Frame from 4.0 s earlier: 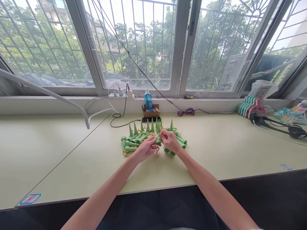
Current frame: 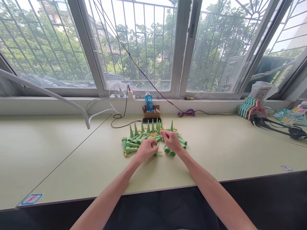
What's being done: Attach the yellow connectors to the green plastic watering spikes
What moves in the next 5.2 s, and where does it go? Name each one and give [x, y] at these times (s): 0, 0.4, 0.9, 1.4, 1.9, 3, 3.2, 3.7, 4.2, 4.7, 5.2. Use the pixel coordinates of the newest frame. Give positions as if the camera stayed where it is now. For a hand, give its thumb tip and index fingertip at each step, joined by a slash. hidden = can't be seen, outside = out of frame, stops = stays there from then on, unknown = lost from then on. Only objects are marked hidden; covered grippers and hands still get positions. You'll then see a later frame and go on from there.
left hand: [157, 147]/[157, 148] [158, 143]/[156, 147] [157, 137]/[151, 146] [143, 145]/[142, 149] [126, 157]/[129, 158] [131, 153]/[129, 159] [147, 146]/[145, 150] [156, 134]/[153, 137] [158, 136]/[155, 139] [157, 136]/[156, 139] [155, 135]/[154, 138]
right hand: [162, 132]/[166, 140] [161, 132]/[165, 141] [162, 132]/[165, 140] [160, 133]/[165, 141] [160, 133]/[165, 141] [159, 133]/[166, 141] [159, 133]/[165, 141] [159, 136]/[158, 139] [159, 137]/[158, 141] [159, 137]/[158, 139] [161, 135]/[160, 137]

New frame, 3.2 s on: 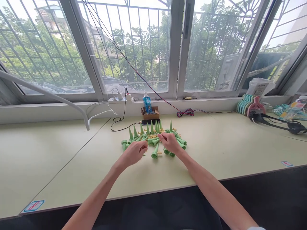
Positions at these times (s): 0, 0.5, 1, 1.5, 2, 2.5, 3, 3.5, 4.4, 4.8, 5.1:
green plastic watering spike: [156, 151] [156, 151] [156, 151] [156, 151] [156, 151] [156, 151] [157, 152] [155, 144] hidden hidden hidden
left hand: [147, 148]/[146, 152] [156, 136]/[153, 138] [157, 138]/[155, 140] [157, 138]/[155, 140] [155, 136]/[154, 140] [162, 146]/[160, 148] [162, 148]/[160, 153] [159, 144]/[159, 147] [153, 137]/[153, 140] stops
right hand: [159, 134]/[165, 142] [159, 137]/[158, 140] [158, 139]/[158, 142] [159, 138]/[158, 140] [160, 136]/[159, 139] [161, 135]/[160, 137] [161, 135]/[160, 138] [160, 136]/[161, 139] [159, 139]/[158, 141] stops

